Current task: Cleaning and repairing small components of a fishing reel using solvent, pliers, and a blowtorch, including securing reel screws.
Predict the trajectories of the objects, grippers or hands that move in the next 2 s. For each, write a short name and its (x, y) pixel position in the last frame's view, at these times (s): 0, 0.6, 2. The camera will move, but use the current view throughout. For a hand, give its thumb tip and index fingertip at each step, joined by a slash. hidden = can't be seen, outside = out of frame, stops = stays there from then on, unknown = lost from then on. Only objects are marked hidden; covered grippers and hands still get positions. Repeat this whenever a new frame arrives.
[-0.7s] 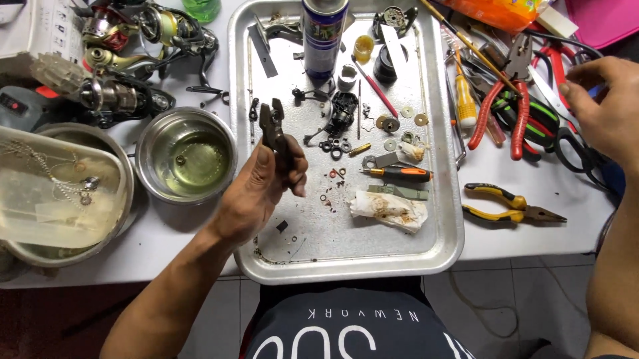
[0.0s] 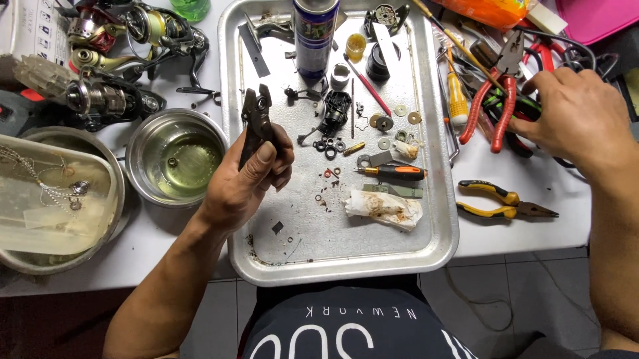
black metal pliers: (258, 125) (253, 127) (275, 138)
pliers with black, green and red handles: (519, 110) (525, 115) (500, 179)
left hand: (270, 150)/(290, 147) (268, 154)/(286, 150) (291, 169)/(300, 169)
right hand: (509, 123)/(543, 98) (504, 141)/(529, 149) (499, 190)/(489, 140)

